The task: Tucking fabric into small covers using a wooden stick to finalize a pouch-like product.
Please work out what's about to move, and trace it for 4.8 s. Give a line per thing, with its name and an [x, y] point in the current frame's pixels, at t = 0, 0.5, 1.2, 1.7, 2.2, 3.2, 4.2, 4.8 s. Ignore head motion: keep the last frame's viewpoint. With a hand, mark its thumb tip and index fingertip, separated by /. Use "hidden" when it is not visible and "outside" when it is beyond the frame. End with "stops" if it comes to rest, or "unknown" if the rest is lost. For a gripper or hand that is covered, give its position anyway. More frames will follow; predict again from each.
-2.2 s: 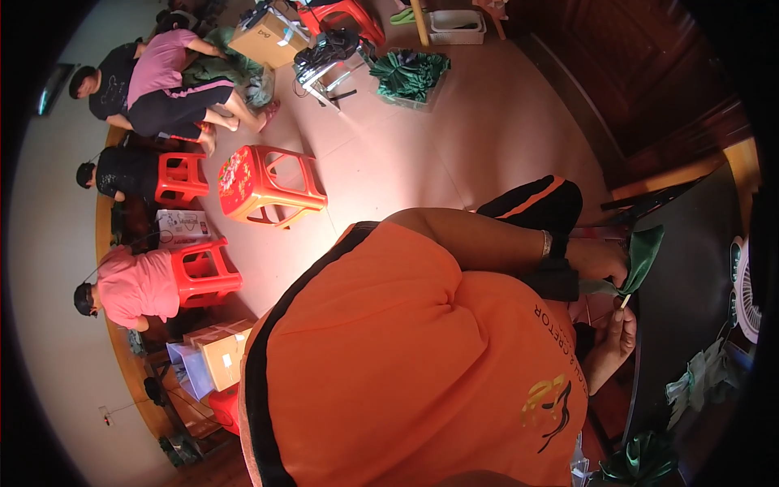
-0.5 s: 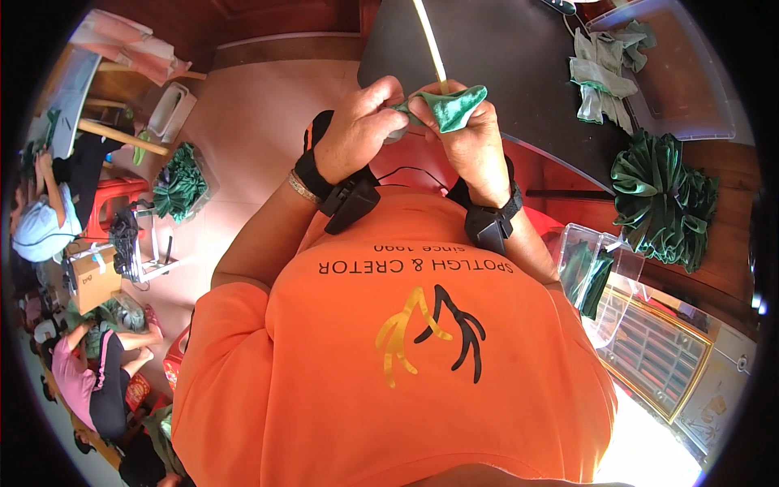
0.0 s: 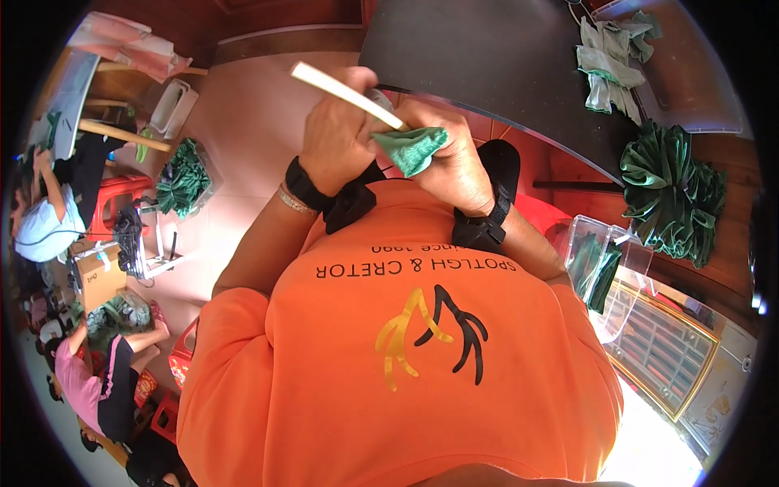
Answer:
wooden stick: [371, 108] [332, 140] [418, 50] [410, 51] [359, 103] [455, 72] [464, 73] [442, 77]
green velvet fabric cover: [405, 144] [376, 150] [419, 103] [415, 99] [382, 132] [435, 113] [424, 116] [420, 120]
left hand: [372, 112]/[371, 88] [341, 119]/[349, 106] [382, 120]/[403, 104] [362, 104]/[363, 91] [330, 103]/[329, 90] [397, 110]/[400, 104] [372, 95]/[392, 92] [391, 119]/[404, 98]
right hand: [383, 146]/[386, 136] [351, 166]/[349, 150] [408, 97]/[407, 93] [393, 104]/[393, 98] [364, 141]/[365, 131] [427, 110]/[427, 111] [440, 103]/[431, 107] [436, 104]/[420, 111]

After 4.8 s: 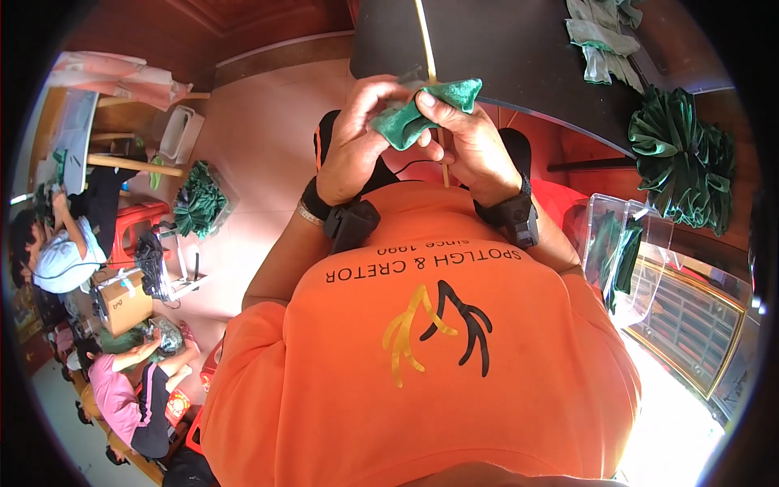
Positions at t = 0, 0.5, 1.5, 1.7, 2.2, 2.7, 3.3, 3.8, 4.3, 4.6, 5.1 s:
wooden stick: [431, 68] [476, 63] [374, 101] [388, 89] [391, 89] [436, 100] [419, 117] [420, 91] [405, 87] [434, 97] [441, 97]
green velvet fabric cover: [416, 114] [397, 100] [369, 120] [378, 117] [373, 108] [353, 104] [363, 107] [400, 73] [374, 68] [415, 78] [420, 86]
left hand: [388, 117]/[398, 95] [368, 109]/[377, 103] [345, 116]/[358, 104] [357, 126]/[381, 106] [363, 104]/[373, 91] [313, 101]/[346, 65] [343, 92]/[377, 72] [392, 59]/[420, 60] [345, 33]/[385, 29] [409, 72]/[419, 61] [412, 76]/[434, 81]
right hand: [429, 96]/[415, 105] [440, 99]/[445, 72] [385, 131]/[389, 124] [406, 110]/[406, 109] [412, 107]/[413, 97] [458, 118]/[452, 106] [448, 130]/[441, 120] [437, 116]/[420, 125] [435, 121]/[422, 132] [442, 110]/[428, 119] [449, 107]/[438, 118]

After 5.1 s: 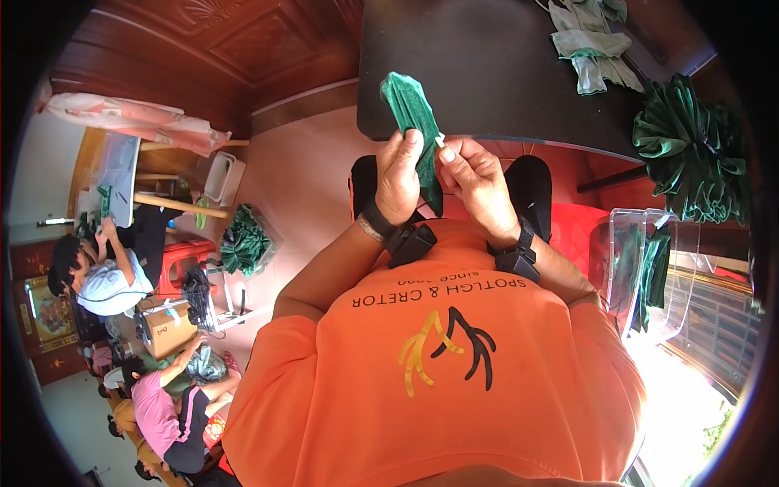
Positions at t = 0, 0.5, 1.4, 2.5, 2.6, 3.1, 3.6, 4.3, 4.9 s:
green velvet fabric cover: [419, 134] [405, 133] [414, 126] [417, 134] [416, 135] [424, 127] [423, 133] [428, 173] [416, 168]
left hand: [409, 127]/[431, 127] [363, 109]/[385, 93] [387, 111]/[403, 103] [381, 102]/[391, 102] [384, 105]/[391, 101] [393, 104]/[402, 97] [387, 105]/[405, 102] [371, 105]/[420, 100] [349, 84]/[388, 100]
right hand: [447, 150]/[439, 161] [452, 158]/[445, 153] [455, 153]/[445, 166] [454, 155]/[448, 177] [452, 157]/[445, 179] [454, 150]/[448, 169] [459, 150]/[456, 162] [475, 171]/[472, 179] [455, 180]/[451, 187]

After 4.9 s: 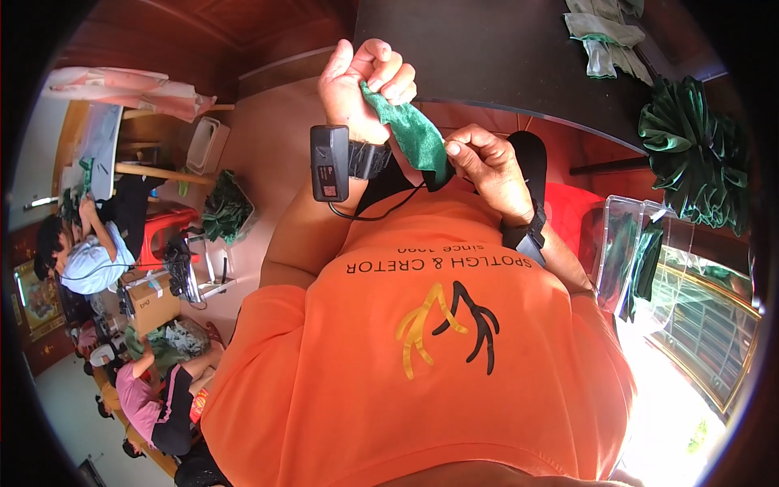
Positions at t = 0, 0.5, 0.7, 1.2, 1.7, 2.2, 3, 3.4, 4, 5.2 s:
wooden stick: hidden hidden [442, 181] [466, 135] [509, 120] [529, 33] [705, 225] [691, 258] [675, 224] [544, 16]
green velvet fabric cover: [411, 131] [401, 140] [398, 151] [431, 109] [415, 70] [488, 84] [688, 212] [674, 241] hidden hidden
green fabric cover with gray reverse side: [604, 30] [604, 30] [604, 30] [604, 30] [604, 30] [604, 30] [604, 30] [604, 30] [598, 28] [474, 40]
left hand: [343, 40]/[385, 57] [344, 34]/[385, 57] [377, 33]/[417, 84] [374, 78]/[409, 73] [365, 20]/[387, 22] [488, 59]/[491, 73] outside outside/[547, 13] [569, 40]/[572, 38] [466, 16]/[473, 28]
right hand: [451, 148]/[447, 154] [448, 177]/[445, 177] [443, 185]/[441, 182] [471, 144]/[474, 142] [527, 142]/[530, 142] [507, 61]/[505, 54] [682, 217]/[684, 207] [668, 273]/[675, 268] [666, 241]/[668, 240] [534, 46]/[527, 14]

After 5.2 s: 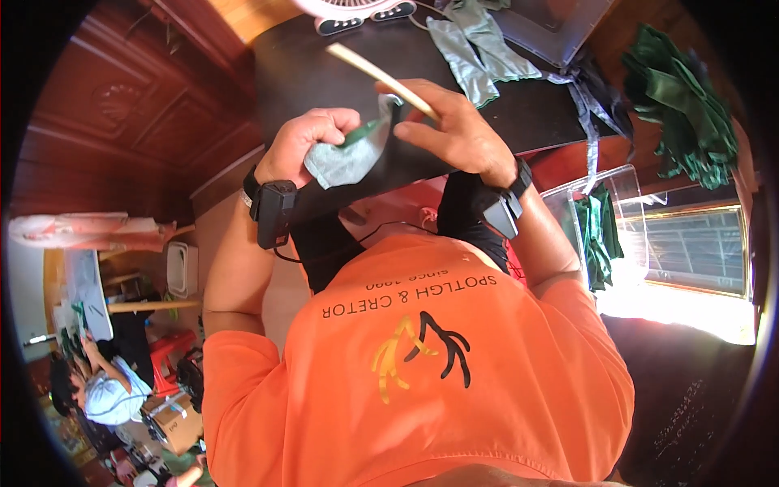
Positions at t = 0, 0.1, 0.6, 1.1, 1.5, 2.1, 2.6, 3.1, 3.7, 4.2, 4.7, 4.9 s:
wooden stick: [402, 91] [351, 126] [346, 106] [342, 148] [341, 129] [348, 127] [347, 128] [336, 129] [318, 132] [323, 128] [354, 102] [364, 110]
green fabric cover with gray reverse side: [351, 152] [332, 177] [309, 153] [290, 135] [331, 168] [350, 183] [349, 188] [335, 173] [327, 144] [337, 127] [356, 180] [332, 174]
left hand: [337, 131]/[347, 139] [323, 155]/[323, 163] [289, 181]/[310, 190] [298, 147]/[301, 129] [310, 147]/[315, 142] [332, 164]/[337, 167] [341, 174]/[350, 164] [331, 167]/[337, 154] [320, 152]/[324, 150] [305, 147]/[315, 131] [322, 174]/[344, 158] [294, 164]/[314, 145]
right hand: [401, 127]/[387, 97] [371, 148]/[354, 129] [341, 150]/[346, 146] [342, 177]/[348, 166] [335, 175]/[347, 168] [350, 160]/[354, 165] [352, 162]/[355, 169] [349, 165]/[360, 166] [332, 162]/[343, 160] [333, 160]/[340, 146] [367, 131]/[371, 122] [365, 140]/[376, 120]

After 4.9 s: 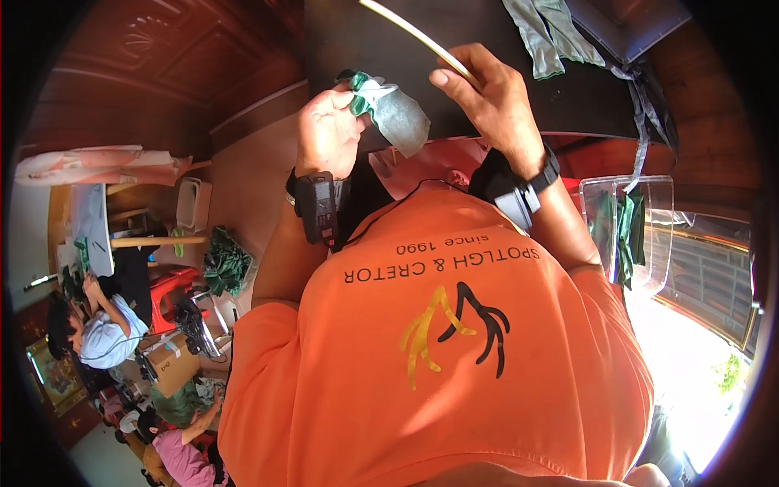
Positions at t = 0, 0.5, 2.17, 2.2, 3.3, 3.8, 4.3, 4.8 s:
wooden stick: [436, 49] [375, 81] [416, 83] [417, 83] [383, 128] [391, 105] [387, 109] [412, 108]
green fabric cover with gray reverse side: [387, 110] [389, 123] [357, 116] [357, 116] [350, 130] [372, 116] [354, 121] [383, 102]
left hand: [345, 92]/[370, 77] [362, 100]/[373, 92] [310, 101]/[330, 97] [306, 101]/[326, 97] [303, 86]/[329, 89] [337, 77]/[354, 64] [312, 74]/[342, 63] [385, 90]/[399, 71]
right hand: [433, 79]/[445, 63] [398, 107]/[396, 94] [438, 107]/[439, 95] [443, 104]/[443, 95] [410, 138]/[408, 148] [416, 123]/[409, 137] [423, 125]/[423, 132] [425, 120]/[420, 134]

